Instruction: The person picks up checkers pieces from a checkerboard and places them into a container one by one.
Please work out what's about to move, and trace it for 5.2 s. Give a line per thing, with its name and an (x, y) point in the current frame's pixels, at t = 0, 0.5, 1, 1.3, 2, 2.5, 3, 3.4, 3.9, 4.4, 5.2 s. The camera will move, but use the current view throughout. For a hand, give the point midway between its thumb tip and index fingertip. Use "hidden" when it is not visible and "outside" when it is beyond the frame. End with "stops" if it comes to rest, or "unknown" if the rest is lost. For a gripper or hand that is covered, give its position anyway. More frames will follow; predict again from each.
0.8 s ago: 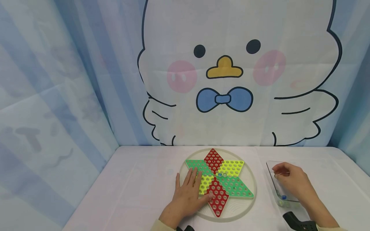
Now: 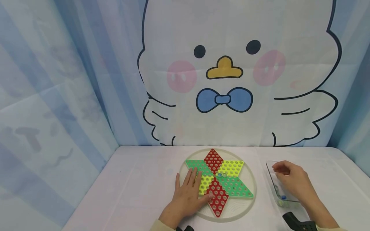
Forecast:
clear glass marble: (225, 175) (225, 175) (225, 175) (225, 175) (225, 175) (225, 175) (224, 175) (224, 174) (225, 174) (227, 171) (238, 165)
right hand: (275, 169) (267, 162) (250, 161) (241, 162) (229, 166) (225, 170) (223, 172) (223, 172) (224, 170) (227, 166) (239, 160)

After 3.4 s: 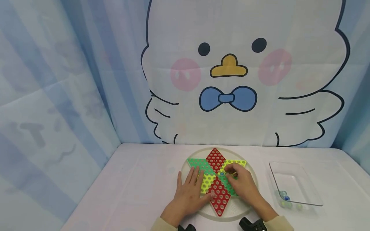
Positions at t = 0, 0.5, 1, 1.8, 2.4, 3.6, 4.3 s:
clear glass marble: (227, 174) (227, 173) (230, 170) (241, 165) (251, 163) (275, 166) (279, 173)
right hand: (226, 172) (226, 170) (230, 165) (242, 160) (251, 158) (274, 159) (280, 168)

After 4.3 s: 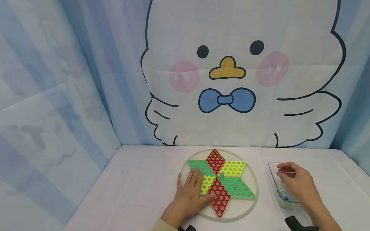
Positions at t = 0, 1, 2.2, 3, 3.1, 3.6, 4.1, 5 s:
right hand: (279, 168) (278, 172) (253, 159) (234, 164) (232, 165) (224, 167) (222, 170) (220, 171)

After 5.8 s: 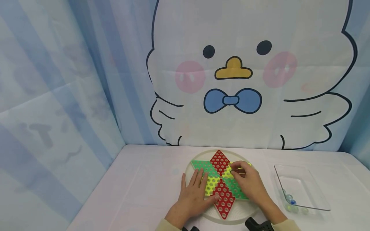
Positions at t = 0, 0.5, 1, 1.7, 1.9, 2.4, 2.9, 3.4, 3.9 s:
blue glass marble: (232, 173) (239, 172) (247, 171) (262, 170) (268, 169) (281, 171) (285, 176) (284, 181) hidden
right hand: (231, 167) (238, 167) (246, 166) (262, 165) (267, 164) (280, 165) (285, 171) (282, 177) (282, 176)

